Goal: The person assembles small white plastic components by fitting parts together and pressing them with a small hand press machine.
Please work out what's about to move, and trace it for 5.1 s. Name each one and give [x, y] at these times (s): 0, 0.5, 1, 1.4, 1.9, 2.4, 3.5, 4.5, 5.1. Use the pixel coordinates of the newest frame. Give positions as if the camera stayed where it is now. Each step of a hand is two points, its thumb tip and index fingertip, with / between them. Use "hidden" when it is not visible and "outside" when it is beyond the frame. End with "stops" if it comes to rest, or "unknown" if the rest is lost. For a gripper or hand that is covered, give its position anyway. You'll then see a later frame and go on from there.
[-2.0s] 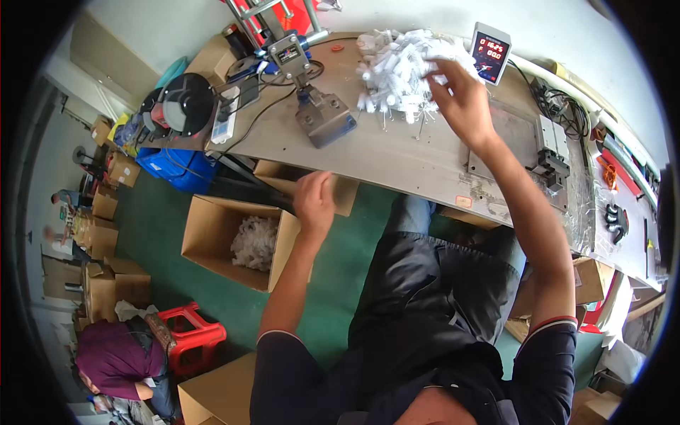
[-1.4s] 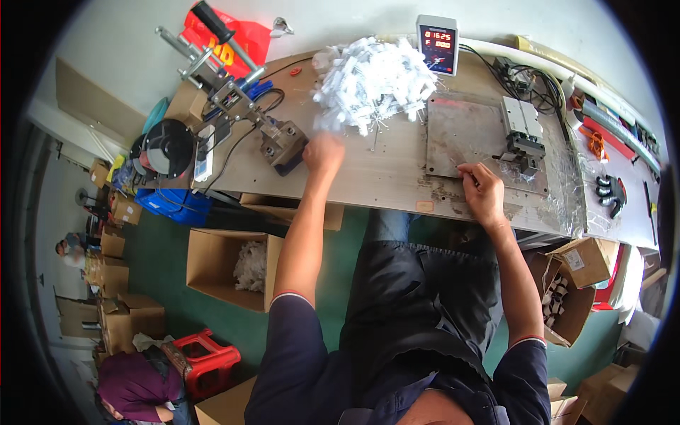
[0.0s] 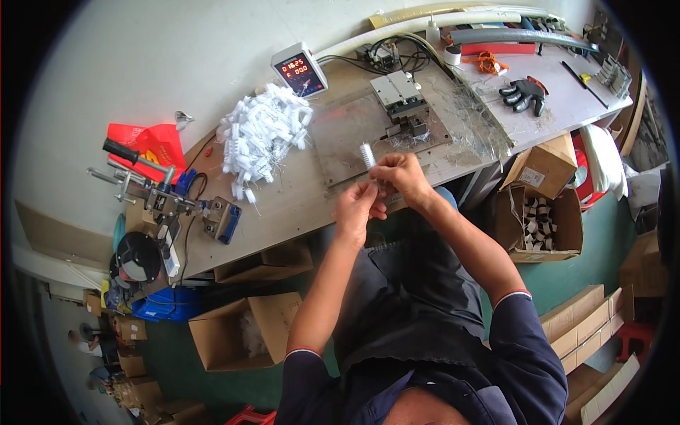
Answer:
white bristle brush on wire: [368, 156] [409, 136] [416, 130] [417, 129] [411, 127] [406, 128] [402, 130] [401, 144] [362, 129]
left hand: [372, 182]/[376, 188] [343, 122]/[344, 121] [349, 121]/[350, 120] [351, 121]/[352, 121] [351, 122]/[352, 122] [378, 132]/[373, 132] [373, 138]/[370, 137] [386, 146]/[385, 144] [365, 138]/[360, 125]
right hand: [373, 170]/[374, 174] [415, 151]/[419, 153] [421, 143]/[425, 145] [423, 140]/[428, 145] [416, 134]/[425, 139] [412, 140]/[418, 143] [416, 136]/[416, 127] [414, 138]/[408, 134] [409, 142]/[406, 135]

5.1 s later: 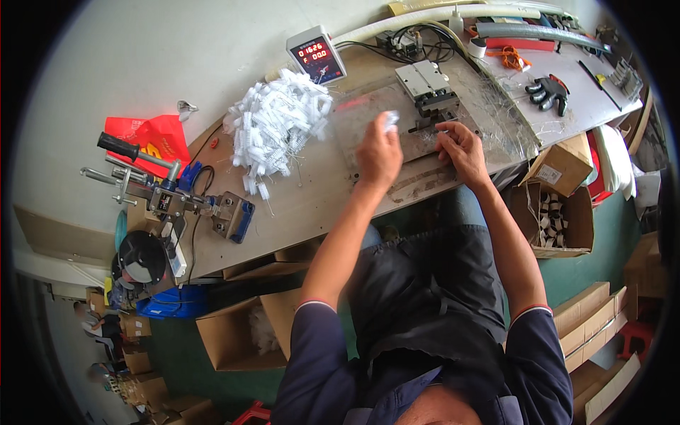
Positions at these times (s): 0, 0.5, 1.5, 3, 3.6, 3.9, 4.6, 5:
white bristle brush on wire: [390, 120] [292, 137] [407, 158] [366, 114] [384, 120] [404, 123] [399, 136] [401, 145]
white bristle brush on wire: hidden hidden [424, 134] [440, 122] [437, 119] [437, 119] [427, 121] [429, 124]
left hand: [394, 130]/[388, 116] [315, 142]/[305, 138] [422, 157]/[420, 161] [375, 112]/[371, 115] [391, 118]/[382, 117] [413, 123]/[402, 120] [403, 134]/[401, 129] [401, 138]/[405, 133]
right hand: [439, 136]/[435, 128] [438, 135]/[433, 131] [424, 147]/[422, 154] [447, 135]/[450, 139] [441, 130]/[447, 136] [439, 129]/[446, 135] [443, 125]/[447, 127] [442, 126]/[438, 126]

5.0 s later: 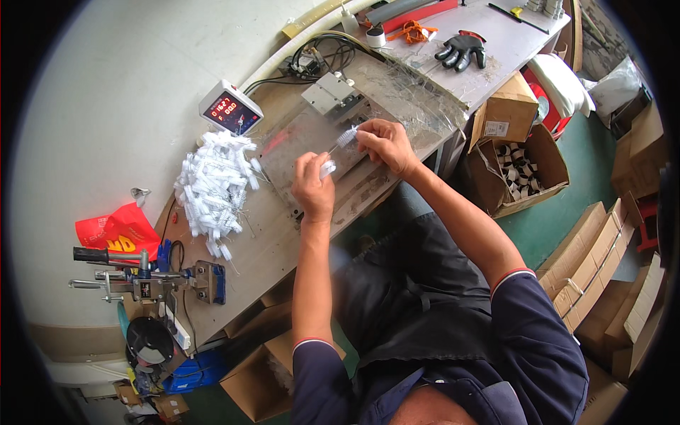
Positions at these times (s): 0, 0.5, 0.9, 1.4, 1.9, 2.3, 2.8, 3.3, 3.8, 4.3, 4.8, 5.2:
white bristle brush on wire: [327, 168] [340, 166] [358, 160] [274, 168] [296, 171] [317, 174] [342, 170] [284, 150] [288, 149] [291, 148] [337, 150] [329, 153]
white bristle brush on wire: [346, 137] [354, 140] [356, 152] [275, 165] [298, 168] [319, 171] [344, 168] [284, 148] [289, 146] [292, 146] [338, 147] [331, 151]
white bristle brush on wire: hidden hidden hidden hidden [247, 170] [328, 149] [346, 144] [361, 131] [360, 129] [360, 128] [356, 129] [349, 134]
left hand: [325, 161]/[326, 155] [332, 161]/[335, 156] [347, 162]/[348, 149] [280, 166]/[272, 163] [252, 173]/[247, 177] [335, 166]/[339, 168] [358, 162]/[364, 168] [290, 139]/[293, 144] [295, 139]/[295, 145] [299, 139]/[297, 146] [338, 151]/[331, 145] [327, 160]/[322, 152]
right hand: [359, 134]/[358, 135] [362, 133]/[359, 133] [361, 147]/[358, 145] [353, 143]/[354, 144] [354, 145]/[354, 147] [343, 154]/[345, 160] [357, 154]/[359, 159] [370, 140]/[374, 140] [371, 138]/[376, 138] [369, 136]/[374, 137] [365, 139]/[371, 140] [368, 131]/[371, 132]

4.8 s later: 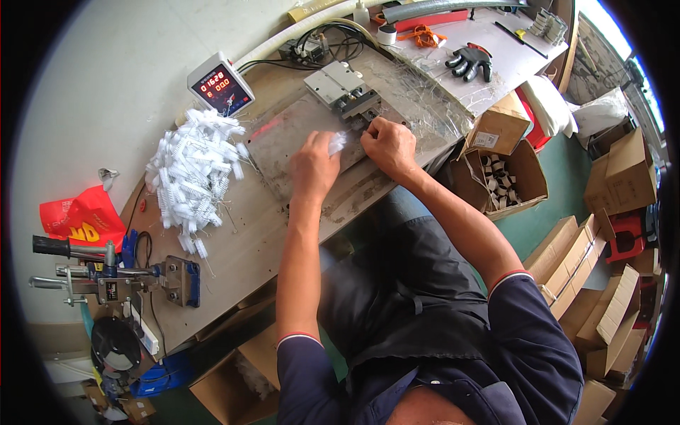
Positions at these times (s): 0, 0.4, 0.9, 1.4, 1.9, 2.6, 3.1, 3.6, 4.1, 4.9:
white bristle brush on wire: [337, 142] [328, 146] [328, 166] [271, 234] [168, 306] [167, 289] [165, 291] [165, 291] [164, 299] [165, 284]
white bristle brush on wire: [339, 140] [330, 144] [330, 164] [271, 231] [167, 304] [166, 287] [164, 289] [164, 289] [164, 297] [164, 282]
white bristle brush on wire: [358, 123] [352, 127] [353, 141] [279, 213] [170, 291] [170, 280] [168, 282] [170, 284] [168, 290] [165, 279]
hand press lever with black grip: [51, 245] [51, 245] [51, 245] [51, 245] hidden hidden [111, 275] [154, 268] [161, 265] [161, 258]
left hand: [338, 144]/[332, 136] [324, 153]/[320, 143] [327, 164]/[325, 158] [275, 230]/[272, 228] [173, 299]/[173, 293] [172, 289]/[175, 286] [171, 289]/[174, 287] [170, 290]/[175, 289] [170, 293]/[172, 289] [171, 284]/[174, 285]
right hand: [367, 135]/[372, 136] [372, 127]/[374, 129] [364, 130]/[359, 134] [291, 199]/[289, 199] [175, 220]/[179, 213] [35, 253]/[48, 225] [105, 270]/[110, 269] [176, 275]/[167, 278] [187, 274]/[175, 277] [182, 264]/[177, 265]

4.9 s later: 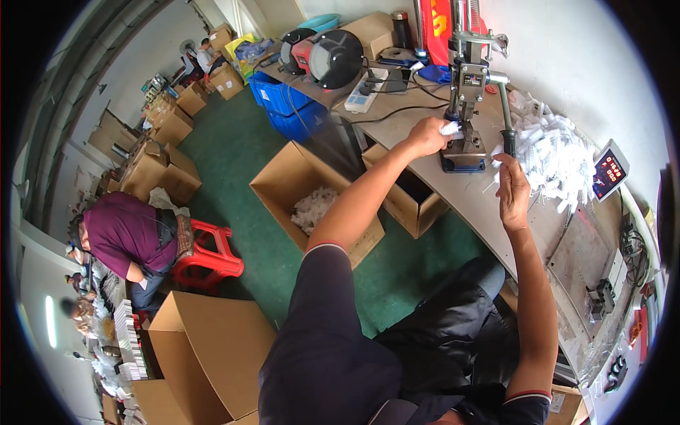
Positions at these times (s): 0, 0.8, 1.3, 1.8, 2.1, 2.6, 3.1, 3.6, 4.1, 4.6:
white bristle brush on wire: [449, 129] [335, 189] hidden hidden hidden hidden hidden hidden hidden hidden
white bristle brush on wire: [452, 127] [338, 188] hidden hidden hidden hidden hidden hidden hidden hidden
white bristle brush on wire: [455, 129] [341, 188] hidden hidden hidden hidden hidden hidden hidden hidden
white bristle brush on wire: [501, 174] [501, 174] [501, 174] [501, 174] [501, 174] [514, 209] [578, 295] [590, 309] stops
hand press lever with black grip: [509, 143] [536, 124] [531, 24] stops
left hand: [452, 137]/[450, 139] [338, 192]/[329, 183] [387, 203]/[384, 196] [451, 191]/[454, 185] [492, 188]/[487, 176] [497, 216]/[496, 210] [561, 302]/[556, 304] [583, 261]/[580, 259] [582, 250]/[581, 249] [582, 251]/[581, 250]
right hand: [505, 166]/[498, 157] [528, 138]/[524, 126] [552, 101]/[548, 85] [559, 259]/[558, 257] [559, 288]/[559, 286] [560, 289]/[560, 286] [566, 302]/[562, 301] [579, 317]/[576, 319] [584, 316]/[581, 319] [586, 314]/[583, 318]

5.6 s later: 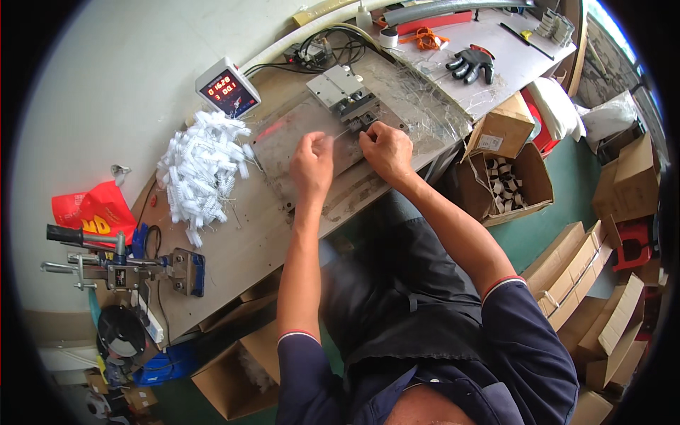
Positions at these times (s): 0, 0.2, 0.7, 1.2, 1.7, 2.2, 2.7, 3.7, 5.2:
white bristle brush on wire: [355, 125] [355, 126] [353, 129] [364, 131] [350, 150] [251, 168] [251, 176] [307, 148] [313, 148]
white bristle brush on wire: [248, 152] [248, 152] [248, 152] [248, 152] [248, 152] [246, 154] [252, 150] [362, 130] [356, 126]
left hand: [325, 139]/[318, 138] [335, 142]/[331, 142] [327, 146]/[321, 146] [337, 149]/[334, 150] [344, 153]/[347, 138] [256, 164]/[247, 166] [262, 171]/[256, 177] [309, 148]/[305, 141] [317, 148]/[311, 143]
right hand: [363, 134]/[370, 139] [360, 135]/[368, 140] [369, 126]/[366, 126] [373, 125]/[366, 126] [355, 140]/[353, 140] [354, 142]/[353, 144] [354, 143]/[353, 145] [370, 141]/[376, 141] [364, 132]/[371, 137]

